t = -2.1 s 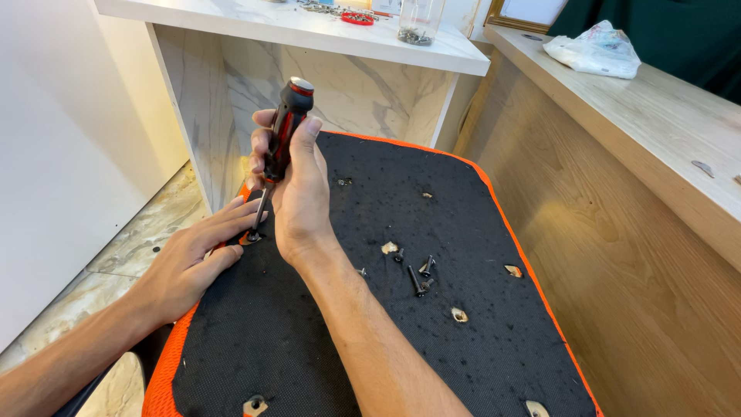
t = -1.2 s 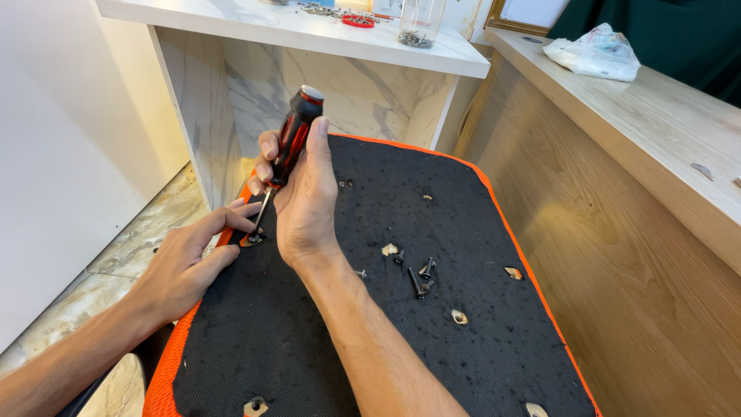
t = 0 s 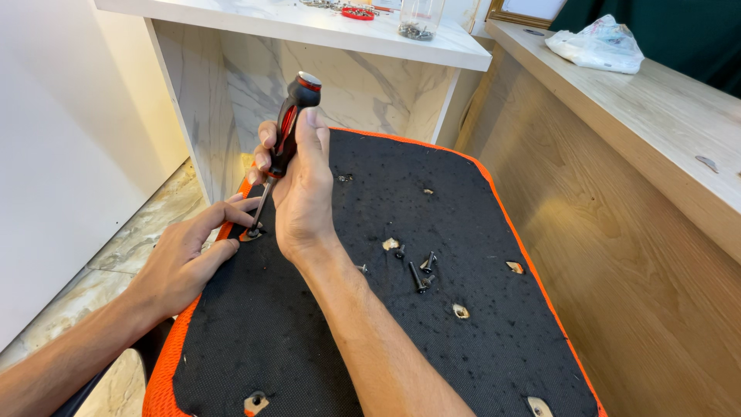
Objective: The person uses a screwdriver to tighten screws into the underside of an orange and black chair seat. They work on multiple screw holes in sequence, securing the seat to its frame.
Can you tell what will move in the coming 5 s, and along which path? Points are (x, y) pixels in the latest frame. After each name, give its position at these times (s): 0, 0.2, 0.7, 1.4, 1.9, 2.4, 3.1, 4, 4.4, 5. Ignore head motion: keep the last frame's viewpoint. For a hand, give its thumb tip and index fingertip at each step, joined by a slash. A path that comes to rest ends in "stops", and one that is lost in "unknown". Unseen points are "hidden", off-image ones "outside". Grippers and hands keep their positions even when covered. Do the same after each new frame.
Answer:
right hand: (316, 112)/(286, 116) (321, 113)/(282, 111) (313, 109)/(278, 115) (320, 113)/(286, 119) (320, 109)/(267, 111) (308, 116)/(299, 124) (328, 111)/(281, 122) (314, 113)/(284, 119) (316, 117)/(280, 116) (328, 107)/(265, 111)

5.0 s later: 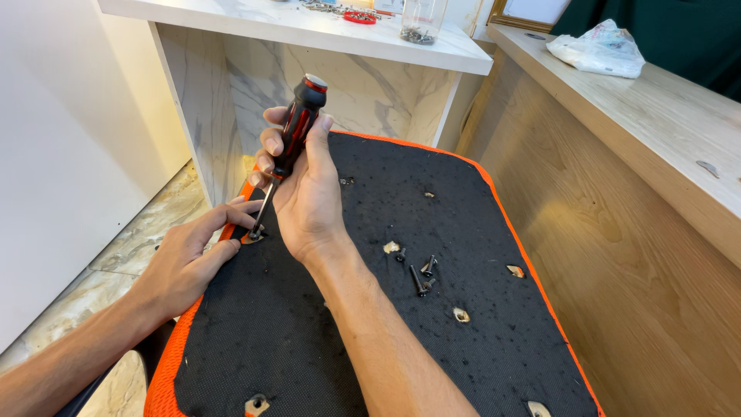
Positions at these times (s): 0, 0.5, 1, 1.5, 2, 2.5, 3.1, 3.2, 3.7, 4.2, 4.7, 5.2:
right hand: (332, 109)/(270, 113) (334, 118)/(289, 123) (340, 113)/(278, 118) (339, 115)/(277, 121) (331, 123)/(294, 124) (333, 112)/(268, 124) (328, 119)/(289, 124) (336, 118)/(283, 123) (341, 110)/(279, 116) (340, 113)/(282, 116) (330, 119)/(292, 120) (345, 112)/(281, 118)

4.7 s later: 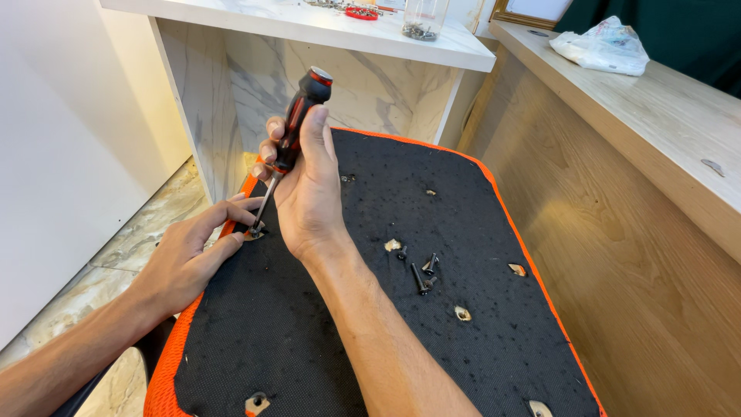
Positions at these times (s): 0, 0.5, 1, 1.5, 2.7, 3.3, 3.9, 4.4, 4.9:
right hand: (330, 116)/(292, 116) (345, 108)/(281, 114) (329, 110)/(279, 123) (323, 111)/(281, 114) (340, 106)/(276, 112) (334, 112)/(287, 116) (344, 104)/(283, 109) (340, 110)/(289, 120) (345, 110)/(289, 113)

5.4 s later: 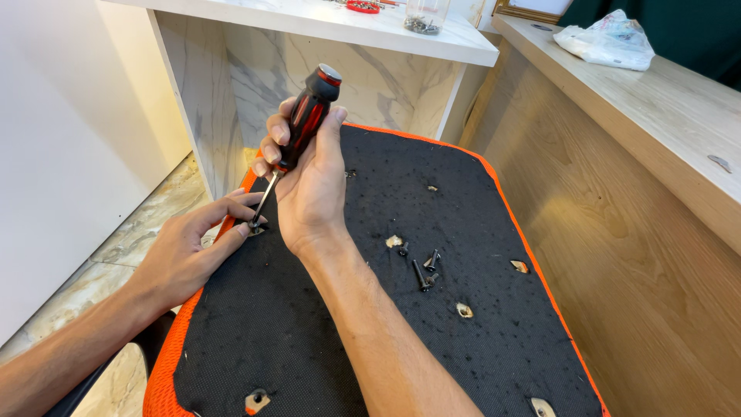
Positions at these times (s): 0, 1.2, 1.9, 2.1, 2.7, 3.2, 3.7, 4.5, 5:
red and black screwdriver: (293, 145) (291, 143) (295, 145) (292, 142) (293, 143) (279, 138) (281, 139) (292, 161) (306, 163)
short black screw: (252, 225) (254, 224) (252, 223) (253, 224) (252, 223) (253, 224) (254, 225) (262, 241) (268, 241)
right hand: (347, 101)/(286, 105) (345, 108)/(288, 112) (352, 106)/(292, 104) (344, 103)/(290, 105) (358, 100)/(295, 110) (320, 99)/(280, 105) (327, 93)/(258, 100) (341, 110)/(283, 119) (356, 109)/(296, 122)

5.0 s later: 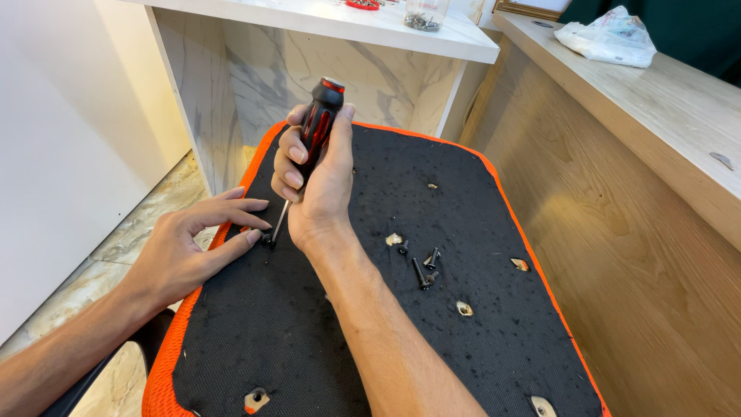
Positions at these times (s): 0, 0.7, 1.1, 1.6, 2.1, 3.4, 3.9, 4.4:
red and black screwdriver: (306, 161) (335, 159) (385, 165) (464, 211) (468, 234) (537, 249) (539, 276) (518, 268)
orange and black chair seat: (380, 264) (380, 264) (380, 264) (380, 264) (380, 264) (387, 263) (385, 258) (367, 250)
short black screw: (267, 240) (294, 235) (320, 212) hidden hidden (358, 229) stops
left hand: (252, 239)/(262, 228) (286, 235)/(277, 228) (313, 207)/(304, 204) (351, 277)/(346, 248) (368, 294)/(375, 257) (364, 252)/(343, 204) (304, 215)/(263, 182) (282, 195)/(253, 170)
right hand: (355, 107)/(295, 120) (389, 106)/(332, 115) (432, 114)/(404, 112) (506, 160)/(483, 162) (512, 202)/(489, 200) (539, 207)/(541, 235) (526, 231)/(524, 252) (512, 221)/(502, 242)

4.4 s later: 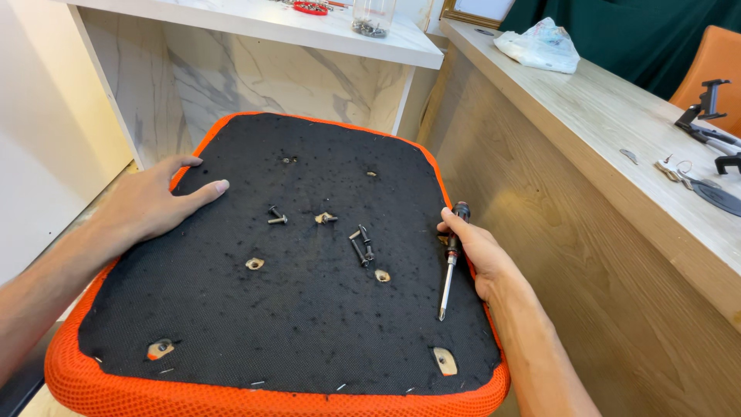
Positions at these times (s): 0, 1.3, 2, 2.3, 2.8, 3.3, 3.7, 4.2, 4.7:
red and black screwdriver: (453, 255) (476, 243) (466, 241) (465, 241) (466, 242) (468, 241) (469, 239) (465, 233) (462, 227)
small dark screw: hidden hidden hidden (372, 229) (358, 204) (387, 262) (389, 274) stops
left hand: (221, 189)/(193, 166) (335, 269)/(344, 226) (376, 249)/(378, 238) (367, 233)/(377, 221) (361, 210)/(364, 202) (390, 272)/(389, 260) (385, 281)/(392, 272) (386, 277)/(384, 269) (377, 282)/(387, 276)
right hand: (446, 211)/(439, 232) (504, 192)/(485, 201) (484, 190)/(466, 202) (484, 189)/(466, 202) (484, 189)/(466, 202) (488, 190)/(469, 202) (486, 189)/(468, 202) (491, 195)/(468, 187) (482, 196)/(467, 174)

